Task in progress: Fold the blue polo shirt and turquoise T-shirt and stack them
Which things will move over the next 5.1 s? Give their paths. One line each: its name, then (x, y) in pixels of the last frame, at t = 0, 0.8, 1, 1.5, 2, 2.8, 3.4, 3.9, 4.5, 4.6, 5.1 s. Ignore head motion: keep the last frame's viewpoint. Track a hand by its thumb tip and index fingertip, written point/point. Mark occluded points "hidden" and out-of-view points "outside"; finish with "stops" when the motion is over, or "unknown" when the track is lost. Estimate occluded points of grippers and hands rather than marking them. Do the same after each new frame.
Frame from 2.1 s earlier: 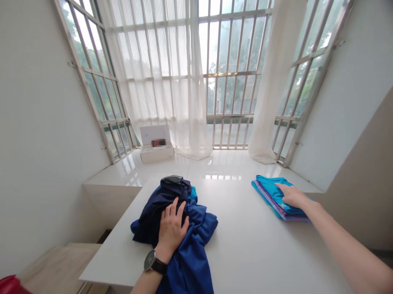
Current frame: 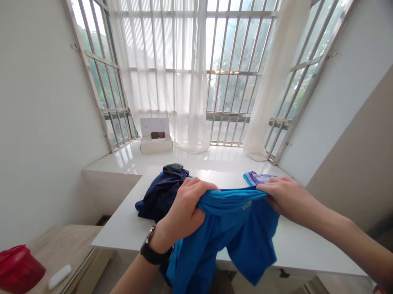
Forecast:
sky-blue shirt: (224, 229) (197, 202) (193, 198) (183, 232) stops
purple shirt with pink pattern: (263, 179) (263, 179) (263, 179) (268, 177) (306, 152) (198, 170) (191, 185) (190, 193) stops
lavender printed shirt: hidden hidden hidden hidden (280, 194) (280, 194) (280, 194) (273, 186) hidden hidden (178, 163)
right hand: (263, 194)/(260, 197) (265, 181)/(262, 179) (278, 185)/(274, 184) (269, 187)/(271, 188) (310, 143)/(321, 158) (251, 168)/(244, 159) (267, 189)/(266, 185) (264, 180)/(271, 185) (259, 150)/(266, 159) (263, 144)/(268, 153) (259, 177)/(257, 179)

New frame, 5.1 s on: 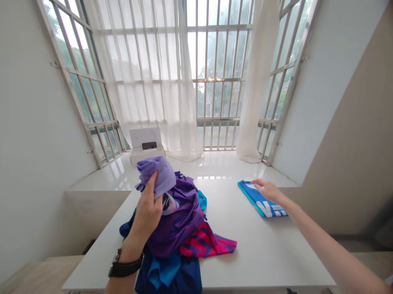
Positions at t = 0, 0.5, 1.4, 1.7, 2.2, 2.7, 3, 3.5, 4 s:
lavender printed shirt: (158, 180) (167, 197) (147, 186) stops
blue shirt with white lettering: (265, 201) (262, 198) (228, 210) (187, 205) (159, 206) (171, 208) (200, 222) (205, 220) (203, 198)
turquoise T-shirt with white calligraphy: (253, 202) (253, 202) (253, 202) (253, 202) (253, 202) (253, 202) (253, 202) (266, 202) (268, 201)
left hand: (160, 191)/(157, 172) (178, 228)/(182, 204) (222, 247)/(209, 207) (173, 192)/(172, 184) (182, 209)/(184, 195) (184, 220)/(195, 216) (221, 267)/(224, 236) (208, 234)/(210, 221) (204, 206)/(210, 194)
right hand: (252, 183)/(250, 185) (256, 198)/(256, 192) (232, 175)/(246, 189) (231, 172)/(233, 176) (259, 201)/(259, 195) (255, 200)/(258, 196) (254, 199)/(258, 194) (258, 200)/(263, 204) (259, 200)/(262, 200)

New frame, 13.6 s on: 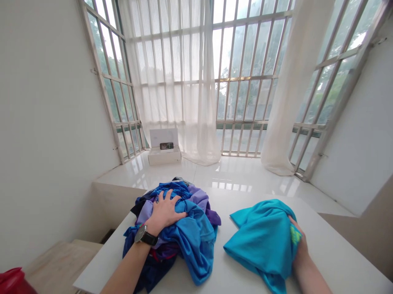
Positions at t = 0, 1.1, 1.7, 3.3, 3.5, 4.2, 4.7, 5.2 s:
blue shirt with white lettering: (184, 225) (127, 253) stops
turquoise T-shirt with white calligraphy: (264, 238) (287, 254) outside outside (243, 293) (246, 288) outside outside
left hand: (185, 214)/(181, 198) (201, 223)/(194, 196) (250, 279)/(225, 253) (217, 266)/(195, 256) (194, 218)/(195, 219) (196, 210)/(193, 200) (239, 272)/(237, 281) (199, 293)/(210, 267)
right hand: (287, 219)/(284, 216) (300, 212)/(283, 227) (313, 254)/(292, 223) outside/(302, 292) (284, 241)/(296, 245) (290, 231)/(292, 237) outside/(210, 252) outside/(211, 292)

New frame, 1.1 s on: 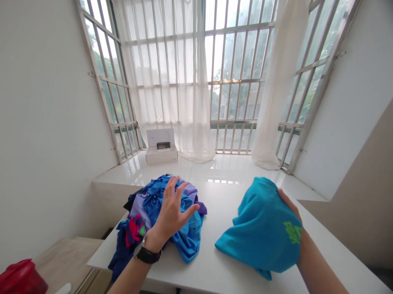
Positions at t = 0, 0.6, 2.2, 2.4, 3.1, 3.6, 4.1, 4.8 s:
turquoise T-shirt with white calligraphy: (265, 227) (267, 259) (229, 268) (228, 254) (231, 251) (216, 276) (198, 269) (232, 261)
left hand: (196, 204)/(190, 184) (230, 232)/(214, 219) (207, 223)/(191, 218) (191, 197)/(191, 197) (192, 194)/(190, 186) (222, 227)/(222, 237) (194, 237)/(203, 227) (178, 226)/(176, 237)
right hand: (272, 190)/(260, 204) (275, 215)/(263, 197) (262, 251)/(266, 240) (255, 208)/(265, 212) (260, 200)/(263, 207) (215, 243)/(202, 218) (215, 278)/(204, 246) (280, 226)/(282, 234)

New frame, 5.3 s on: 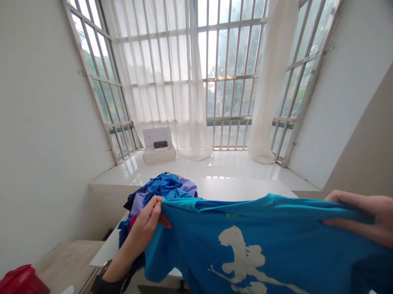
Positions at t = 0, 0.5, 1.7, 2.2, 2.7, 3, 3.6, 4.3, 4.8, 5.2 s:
turquoise T-shirt with white calligraphy: (252, 249) (259, 225) (240, 211) (240, 211) (240, 211) (240, 211) (240, 211) (246, 219) (250, 225) (250, 225)
left hand: (165, 201)/(169, 207) (179, 162)/(178, 162) (228, 209)/(220, 197) (227, 214)/(223, 200) (229, 211)/(223, 200) (228, 210)/(223, 199) (230, 213)/(224, 201) unknown
right hand: (333, 211)/(323, 214) (306, 158)/(311, 159) (238, 212)/(244, 200) (238, 212)/(244, 201) (244, 206)/(250, 199) (247, 209)/(253, 202) (250, 215)/(255, 205) unknown

